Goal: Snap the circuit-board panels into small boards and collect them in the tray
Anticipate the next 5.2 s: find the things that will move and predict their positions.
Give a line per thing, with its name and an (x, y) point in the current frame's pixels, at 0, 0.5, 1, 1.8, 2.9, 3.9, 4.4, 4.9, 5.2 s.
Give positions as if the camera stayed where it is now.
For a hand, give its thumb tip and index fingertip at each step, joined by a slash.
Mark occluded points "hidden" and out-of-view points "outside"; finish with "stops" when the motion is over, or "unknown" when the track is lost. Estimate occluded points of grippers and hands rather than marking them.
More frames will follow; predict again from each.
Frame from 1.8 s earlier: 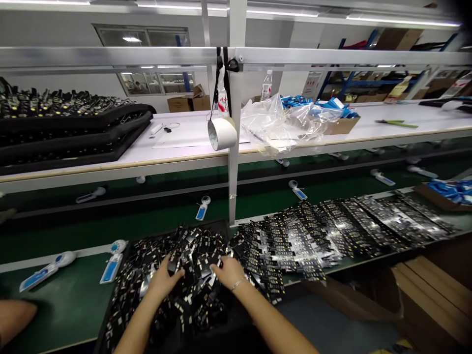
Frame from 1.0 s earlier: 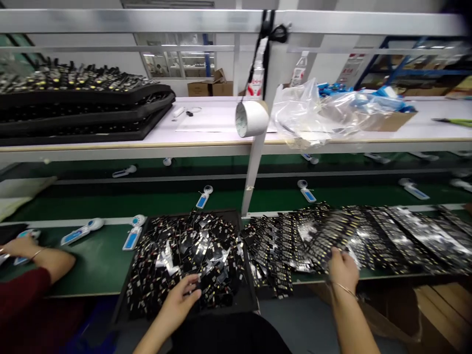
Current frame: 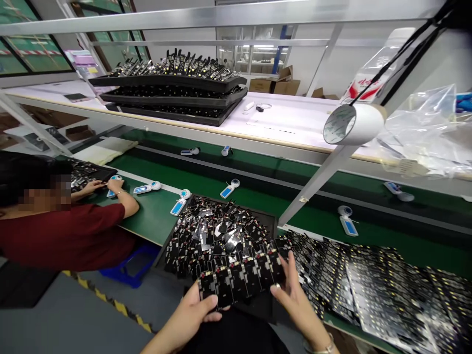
black circuit-board panel: hidden hidden hidden hidden (323, 272) (323, 272) (303, 284) (270, 306) (260, 288)
left hand: (218, 294)/(218, 282) (217, 279)/(212, 264) (222, 274)/(216, 259) (233, 270)/(229, 265) (240, 248)/(235, 240) (217, 266)/(214, 253) (230, 276)/(228, 262) (235, 285)/(237, 261) (228, 279)/(228, 257)
right hand: (273, 278)/(289, 252) (269, 291)/(269, 290) (258, 289)/(262, 279) (252, 287)/(252, 281) (271, 261)/(270, 257) (315, 280)/(339, 278) unknown

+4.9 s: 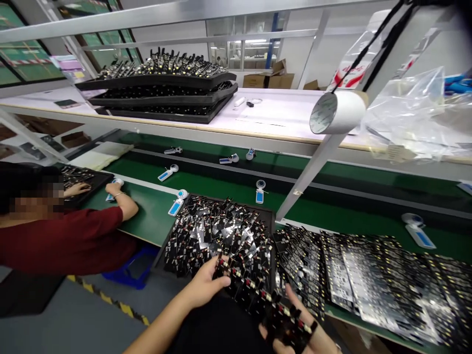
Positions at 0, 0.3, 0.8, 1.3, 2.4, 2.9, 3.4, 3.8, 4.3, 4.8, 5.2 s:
black circuit-board panel: (264, 300) (255, 283) (242, 278) (232, 271) (246, 240) (250, 246) (255, 252) (226, 255) (221, 263) (226, 269) (223, 266)
left hand: (230, 280)/(232, 257) (223, 275)/(223, 254) (212, 264)/(211, 254) (225, 266)/(223, 248) (247, 241)/(240, 229) (226, 204)/(227, 194) (241, 259)/(243, 239) (221, 261)/(218, 236) (215, 274)/(216, 257) (226, 284)/(223, 267) (203, 267)/(203, 256)
right hand: (288, 288)/(271, 334) (274, 302)/(264, 300) (260, 292)/(271, 273) (240, 278)/(233, 280) (245, 257)/(251, 258) unknown

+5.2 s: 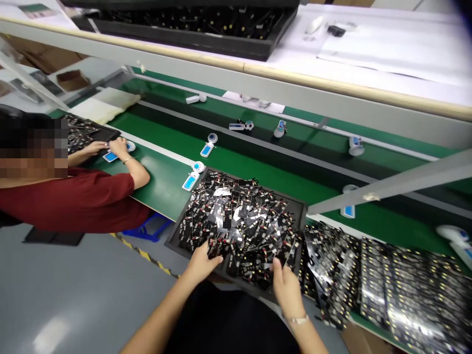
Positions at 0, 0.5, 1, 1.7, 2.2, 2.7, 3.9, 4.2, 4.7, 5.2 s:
black circuit-board panel: hidden (333, 272) (333, 272) (333, 272) (328, 266) (346, 285) (279, 280) (278, 281) (268, 273) (265, 267)
left hand: (223, 258)/(222, 245) (211, 256)/(210, 245) (234, 219)/(231, 209) (263, 199)/(260, 189) (241, 248)/(249, 236) (250, 270)/(249, 242) (253, 275)/(247, 245) (254, 284)/(254, 252) (258, 277)/(251, 250) unknown
right hand: (274, 259)/(269, 272) (298, 249)/(292, 260) (294, 233)/(288, 237) (328, 299)/(319, 293) (317, 298)/(345, 278) (384, 342)/(366, 287) (315, 322)/(311, 291) (313, 317)/(307, 286) (284, 300)/(282, 276) (279, 280)/(277, 260)

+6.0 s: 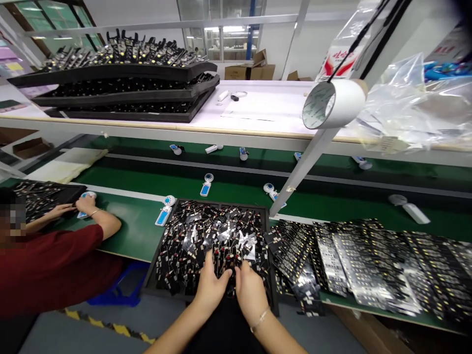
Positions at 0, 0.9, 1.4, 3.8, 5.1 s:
left hand: (229, 267)/(217, 247) (258, 219)/(259, 210) (270, 225)/(263, 207) unknown
right hand: (239, 266)/(237, 269) (302, 306)/(303, 290) (321, 321)/(316, 311) unknown

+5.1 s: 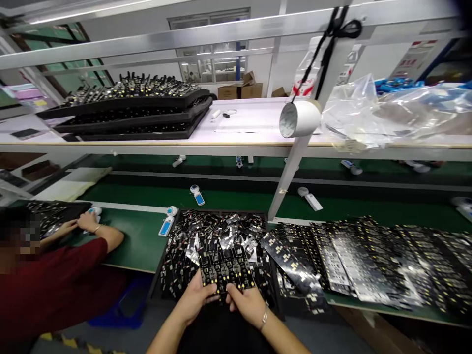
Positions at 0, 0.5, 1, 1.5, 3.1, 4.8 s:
black circuit-board panel: (226, 268) (219, 273) (215, 265) (212, 267) hidden hidden
black circuit-board panel: (293, 268) (293, 268) (293, 268) (293, 268) (252, 259) (245, 276)
left hand: (217, 283)/(214, 268) (215, 283)/(210, 271) (220, 275)/(212, 264) (215, 277)/(211, 264) (227, 277)/(227, 270) (213, 290)/(213, 278)
right hand: (227, 282)/(229, 303) (222, 287)/(219, 291) (228, 276)/(224, 282) (217, 276)/(219, 283) (245, 269)/(245, 267) (219, 305)/(218, 292)

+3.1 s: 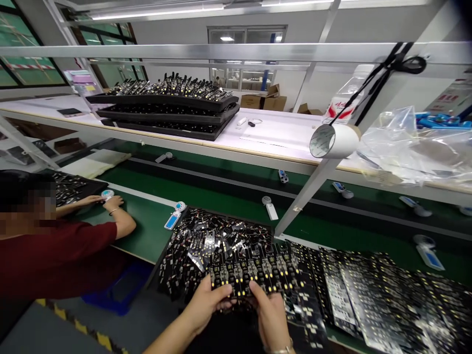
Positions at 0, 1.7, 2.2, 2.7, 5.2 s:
black circuit-board panel: (254, 270) (241, 286) (213, 289) (214, 286) hidden
left hand: (232, 284)/(231, 276) (216, 293)/(216, 281) (214, 299)/(208, 277) (211, 299)/(206, 278) (191, 215)/(190, 212)
right hand: (252, 280)/(250, 277) (219, 310)/(219, 297) unknown

